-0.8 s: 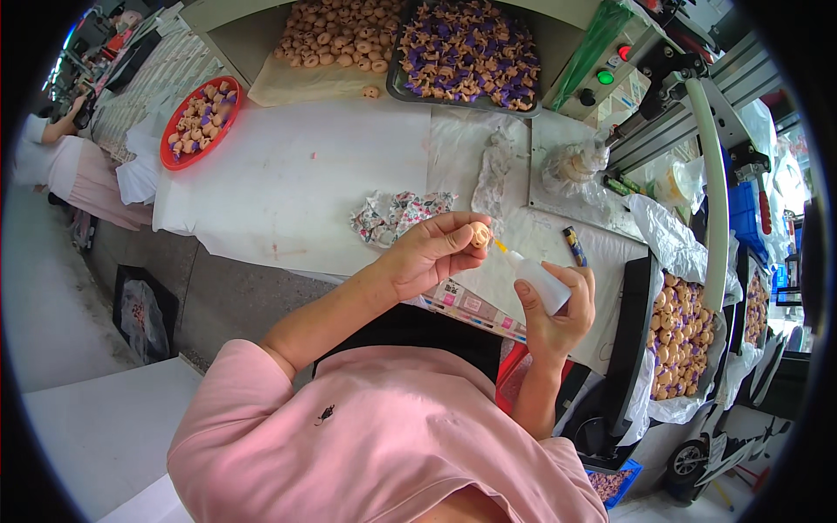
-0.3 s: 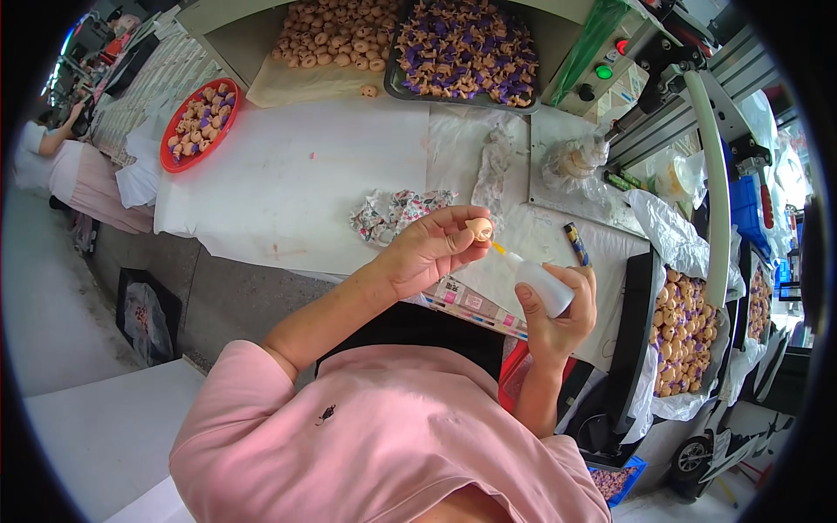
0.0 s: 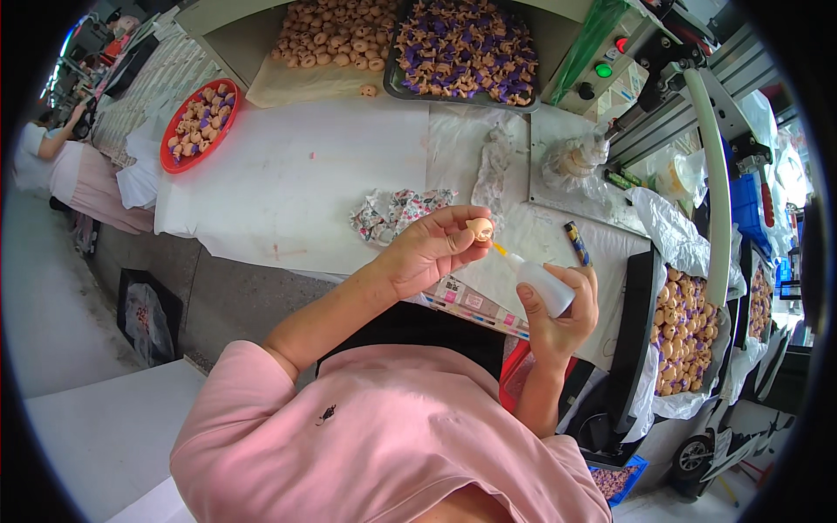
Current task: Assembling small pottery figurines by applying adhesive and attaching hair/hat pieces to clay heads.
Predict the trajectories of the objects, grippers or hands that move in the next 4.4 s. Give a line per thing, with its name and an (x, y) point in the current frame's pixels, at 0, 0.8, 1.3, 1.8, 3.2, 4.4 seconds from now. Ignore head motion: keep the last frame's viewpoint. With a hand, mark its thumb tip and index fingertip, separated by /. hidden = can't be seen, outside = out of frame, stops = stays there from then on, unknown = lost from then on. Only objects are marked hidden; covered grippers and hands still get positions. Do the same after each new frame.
peach figurine head: (480, 229) (465, 217) (416, 217) (395, 227) (497, 254) (453, 236)
white glue bottle with yellow tip: (541, 285) (528, 235) (522, 225) stops
purple and peach figurine piece: hidden hidden hidden hidden (527, 262) (464, 222)
left hand: (470, 232)/(486, 213) (450, 215)/(469, 200) (397, 211)/(424, 200) (378, 221)/(400, 210) (487, 252)/(508, 238) (440, 229)/(456, 214)
right hand: (517, 284)/(549, 271) (518, 243)/(539, 237) (519, 124)/(524, 111) (499, 92)/(496, 93) (522, 276)/(534, 248) (721, 72)/(730, 48)

